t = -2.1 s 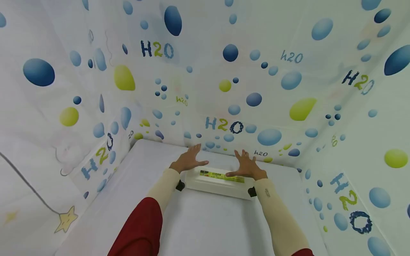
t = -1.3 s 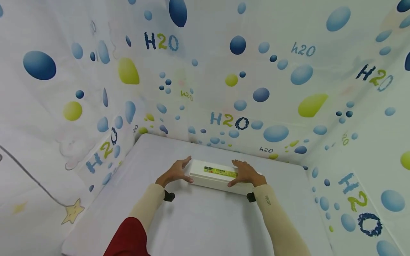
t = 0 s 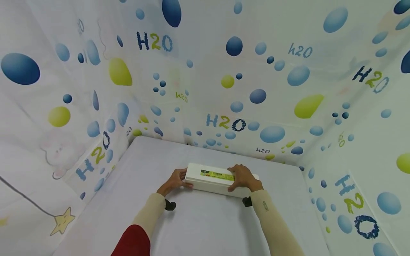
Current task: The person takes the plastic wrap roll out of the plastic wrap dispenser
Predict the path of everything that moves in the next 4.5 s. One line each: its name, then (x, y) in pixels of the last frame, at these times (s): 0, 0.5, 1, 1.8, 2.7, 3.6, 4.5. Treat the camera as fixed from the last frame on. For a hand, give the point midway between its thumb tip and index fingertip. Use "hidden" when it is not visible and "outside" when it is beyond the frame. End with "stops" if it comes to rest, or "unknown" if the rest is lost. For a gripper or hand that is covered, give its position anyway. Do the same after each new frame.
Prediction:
white dispenser lid with yellow-green label: (222, 176) (223, 176) (223, 176) (227, 175) (234, 172) (241, 171) (248, 172)
right hand: (223, 180) (224, 180) (224, 179) (228, 179) (233, 177) (239, 177) (247, 181)

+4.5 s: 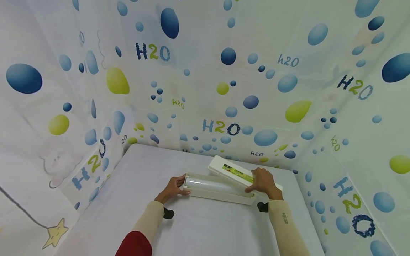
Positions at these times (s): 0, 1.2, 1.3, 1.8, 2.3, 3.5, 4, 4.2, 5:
white dispenser lid with yellow-green label: (244, 176) (255, 172) (256, 172) (259, 174) (262, 174) (269, 174) (272, 175) (272, 175) (276, 177)
right hand: (243, 185) (254, 181) (254, 180) (257, 182) (259, 183) (267, 184) (270, 185) (270, 185) (274, 187)

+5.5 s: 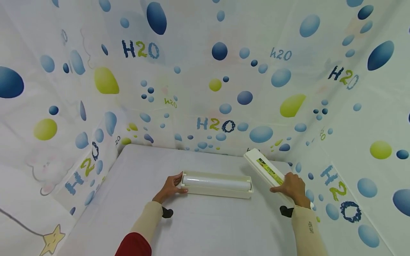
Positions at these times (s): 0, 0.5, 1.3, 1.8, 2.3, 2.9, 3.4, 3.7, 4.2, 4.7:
white dispenser lid with yellow-green label: (275, 176) (275, 177) (278, 181) (279, 182) (279, 185) (279, 189) (278, 190) (278, 190) (278, 190) (278, 194)
right hand: (273, 187) (273, 188) (275, 190) (276, 191) (276, 194) (275, 199) (275, 200) (275, 201) (276, 200) (275, 204)

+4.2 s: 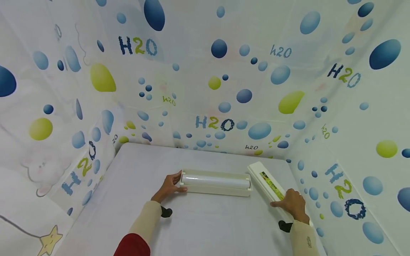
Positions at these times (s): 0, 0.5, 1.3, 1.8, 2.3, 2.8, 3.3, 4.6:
white dispenser lid with yellow-green label: (276, 191) (276, 194) (275, 196) (274, 198) (273, 199) stops
right hand: (274, 201) (273, 204) (272, 206) (271, 208) (270, 209) (270, 210) (269, 210) (267, 212)

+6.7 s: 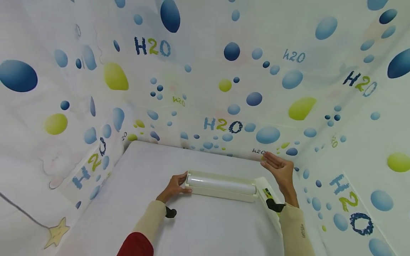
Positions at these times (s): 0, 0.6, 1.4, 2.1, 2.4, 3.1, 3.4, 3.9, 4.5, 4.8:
right hand: (259, 158) (248, 163) (238, 187) (235, 188) (234, 188) (233, 188) (234, 188) (236, 187) (238, 186) (238, 185)

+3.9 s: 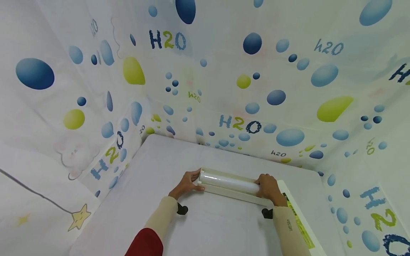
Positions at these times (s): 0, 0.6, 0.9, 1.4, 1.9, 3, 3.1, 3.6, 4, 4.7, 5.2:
plastic wrap roll: (234, 183) (235, 182) (235, 181) (238, 177) (241, 171) (242, 166) (242, 164) stops
right hand: (250, 189) (253, 188) (253, 187) (256, 184) (258, 179) (259, 173) (260, 173) (259, 171) stops

